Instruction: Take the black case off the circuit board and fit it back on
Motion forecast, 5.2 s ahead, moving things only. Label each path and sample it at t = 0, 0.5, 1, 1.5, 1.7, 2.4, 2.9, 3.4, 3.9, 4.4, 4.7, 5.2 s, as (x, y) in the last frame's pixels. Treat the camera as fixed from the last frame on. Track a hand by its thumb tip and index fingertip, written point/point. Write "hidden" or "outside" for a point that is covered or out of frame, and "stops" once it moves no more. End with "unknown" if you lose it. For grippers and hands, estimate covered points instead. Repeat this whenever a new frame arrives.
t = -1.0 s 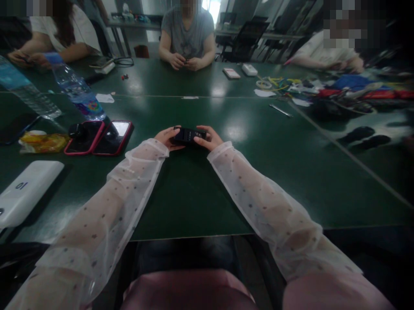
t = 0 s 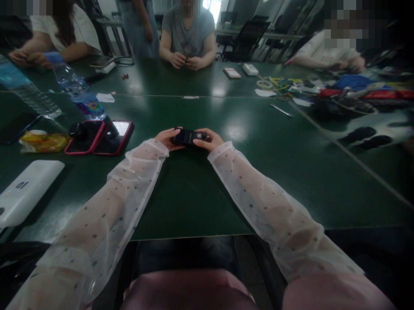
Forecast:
black plastic case: (191, 137) (191, 137) (190, 137) (189, 138) (189, 138) (202, 123) (207, 128) (205, 130) (205, 129) (206, 129) (206, 129) (198, 127)
left hand: (181, 129)/(183, 128) (181, 129)/(183, 129) (181, 127)/(183, 129) (180, 125)/(183, 129) (178, 123)/(183, 130) (173, 120)/(182, 131) stops
right hand: (193, 143)/(194, 133) (193, 142)/(194, 133) (193, 140)/(193, 133) (188, 146)/(192, 131) (189, 148)/(192, 131) (201, 133)/(208, 118) (207, 136)/(213, 123) (205, 138)/(210, 125) (212, 126)/(218, 117) (204, 137)/(213, 123) (205, 138)/(211, 125) (197, 136)/(205, 121)

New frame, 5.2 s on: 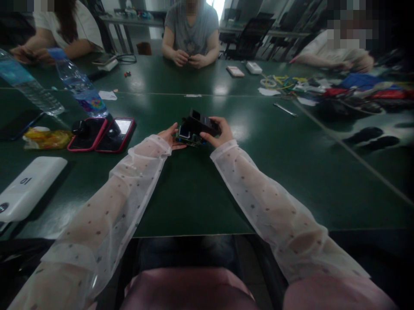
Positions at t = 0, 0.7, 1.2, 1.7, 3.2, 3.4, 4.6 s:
black plastic case: (201, 125) (192, 136) stops
left hand: (177, 120)/(184, 128) (182, 124)/(185, 127) (181, 127)/(184, 127) (183, 129)/(185, 128) (186, 132)/(187, 127) (184, 126)/(186, 128) (185, 127)/(187, 129)
right hand: (200, 135)/(208, 120) (193, 147)/(197, 131) (198, 136)/(199, 129) stops

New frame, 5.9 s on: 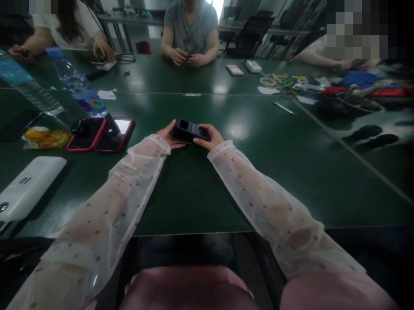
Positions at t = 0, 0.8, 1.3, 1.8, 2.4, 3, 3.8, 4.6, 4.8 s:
black plastic case: (191, 132) (215, 123) (213, 124) (213, 125) (213, 124) (206, 119) (190, 134) stops
left hand: (176, 118)/(182, 126) (178, 124)/(180, 126) (177, 127)/(180, 127) (178, 132)/(181, 126) (178, 129)/(181, 127) (175, 125)/(181, 125) (182, 127)/(184, 127) (182, 126)/(184, 128) (181, 123)/(184, 127)
right hand: (193, 141)/(196, 127) (212, 129)/(222, 120) (211, 133)/(220, 121) (211, 132)/(220, 121) (211, 133)/(222, 119) (205, 129)/(212, 117) (194, 138)/(196, 128) stops

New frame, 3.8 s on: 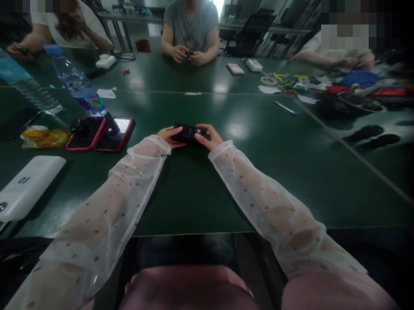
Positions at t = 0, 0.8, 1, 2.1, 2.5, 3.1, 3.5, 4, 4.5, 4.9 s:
black plastic case: (190, 133) (192, 133) (192, 133) (190, 134) (189, 133) (213, 116) (215, 124) (214, 124) (210, 120) (194, 129)
left hand: (183, 126)/(184, 126) (183, 125)/(185, 127) (181, 122)/(184, 126) (181, 121)/(184, 125) (178, 117)/(185, 125) (177, 117)/(183, 127) (178, 123)/(181, 126) stops
right hand: (195, 137)/(197, 127) (195, 138)/(197, 129) (197, 137)/(197, 128) (192, 139)/(195, 130) (190, 145)/(194, 129) (210, 124)/(218, 114) (213, 132)/(222, 120) (212, 133)/(222, 119) (207, 129)/(216, 117) (194, 139)/(200, 123)

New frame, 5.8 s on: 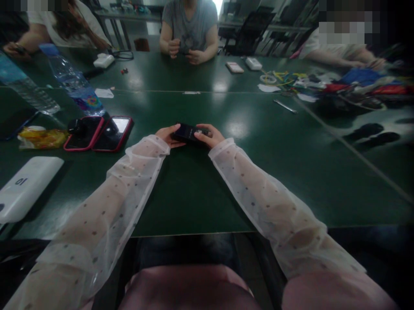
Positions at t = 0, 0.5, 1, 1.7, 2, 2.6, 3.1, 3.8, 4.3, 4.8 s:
black plastic case: (191, 133) (192, 134) (191, 134) (189, 134) (189, 134) (189, 133) (188, 134) (197, 124) (214, 120) (212, 124)
right hand: (195, 134)/(196, 127) (195, 136)/(197, 126) (193, 137)/(197, 127) (193, 135)/(192, 129) (194, 133)/(193, 129) (193, 132)/(193, 130) (188, 145)/(193, 130) (198, 131)/(202, 120) (210, 128)/(219, 119) (209, 128)/(218, 118)

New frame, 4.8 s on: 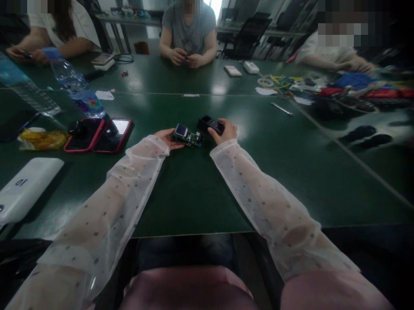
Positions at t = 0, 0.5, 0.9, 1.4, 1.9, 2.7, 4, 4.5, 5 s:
black plastic case: (211, 126) (211, 126) (211, 126) (194, 128) (191, 130) (190, 136) stops
right hand: (208, 130)/(217, 120) (210, 129)/(217, 121) (209, 132)/(217, 123) (194, 136)/(200, 122) (192, 138)/(197, 122) (194, 136)/(194, 128) (191, 139)/(194, 132) (191, 139)/(193, 133) (191, 140)/(191, 136)

